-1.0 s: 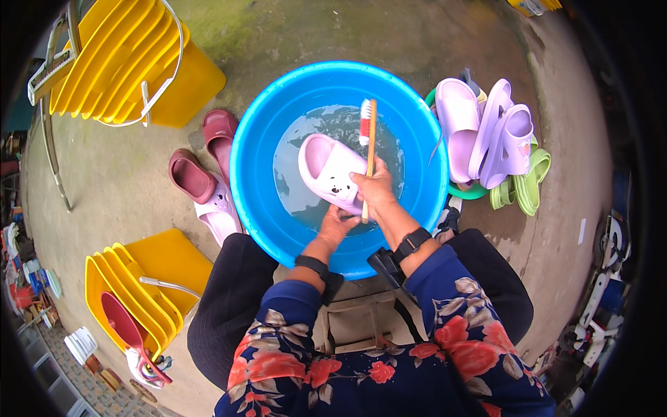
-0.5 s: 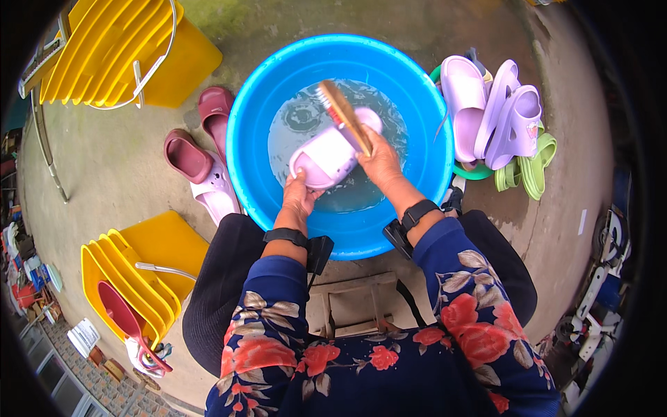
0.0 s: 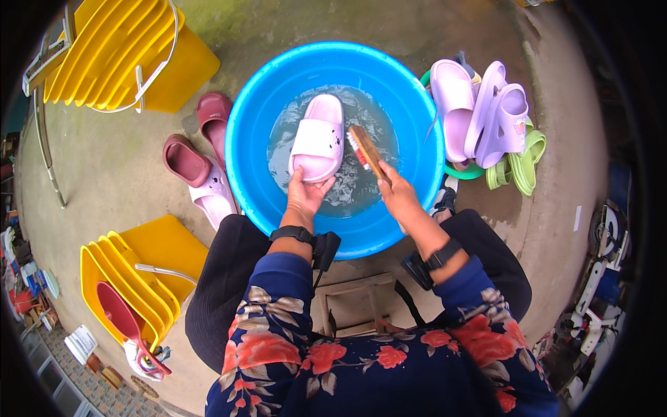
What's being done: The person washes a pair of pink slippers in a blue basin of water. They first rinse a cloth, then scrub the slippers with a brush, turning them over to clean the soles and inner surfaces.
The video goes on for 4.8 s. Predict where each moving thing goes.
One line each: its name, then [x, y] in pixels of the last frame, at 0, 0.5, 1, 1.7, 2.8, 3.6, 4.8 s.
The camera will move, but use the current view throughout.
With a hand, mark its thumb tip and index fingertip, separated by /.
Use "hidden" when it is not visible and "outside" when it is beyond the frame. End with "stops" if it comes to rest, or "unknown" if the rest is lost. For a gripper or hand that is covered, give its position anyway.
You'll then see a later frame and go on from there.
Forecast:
pink slipper with cartoon face: [318, 139] [319, 136] [320, 138] [322, 134] [329, 132] [335, 180] [341, 185]
wooden scrub brush: [371, 158] [341, 190] [341, 195] [354, 190] [330, 153] [373, 169] [387, 180]
left hand: [302, 168]/[312, 163] [308, 168]/[311, 165] [310, 170]/[321, 168] [309, 166]/[316, 162] [323, 168]/[315, 156] [305, 178]/[305, 175] [297, 161]/[302, 165]
right hand: [378, 183]/[379, 165] [352, 211]/[348, 191] [355, 214]/[353, 193] [365, 218]/[361, 194] [342, 181]/[340, 155] [370, 184]/[376, 169] [373, 196]/[388, 172]

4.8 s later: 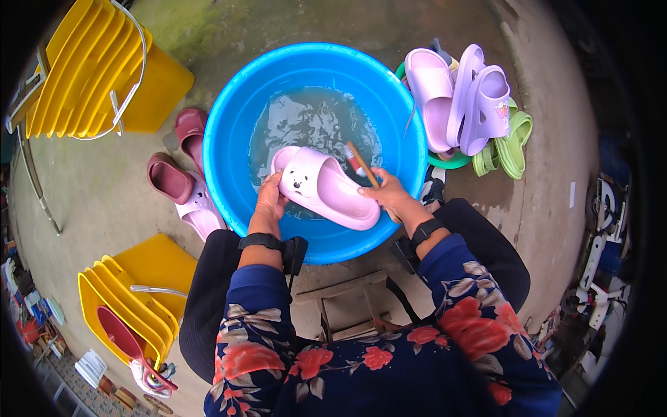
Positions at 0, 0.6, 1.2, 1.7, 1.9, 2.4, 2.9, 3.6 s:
pink slipper with cartoon face: [324, 188] [300, 163] [331, 160] [332, 161] [327, 157] [307, 153] [293, 145] [292, 146]
wooden scrub brush: [370, 177] [369, 177] [348, 165] [347, 163] [331, 188] [329, 170] [358, 181] [332, 154]
left hand: [278, 167]/[284, 171] [305, 189]/[296, 189] [331, 194]/[313, 176] [325, 183]/[316, 171] [312, 179]/[310, 173] [301, 177]/[300, 170] [291, 180]/[299, 177] [314, 160]/[325, 157]
right hand: [357, 196]/[371, 170] [361, 184]/[368, 168] [346, 178]/[343, 167] [346, 184]/[342, 168] [339, 203]/[335, 183] [345, 198]/[337, 174] [358, 191]/[359, 172] [341, 183]/[340, 162]

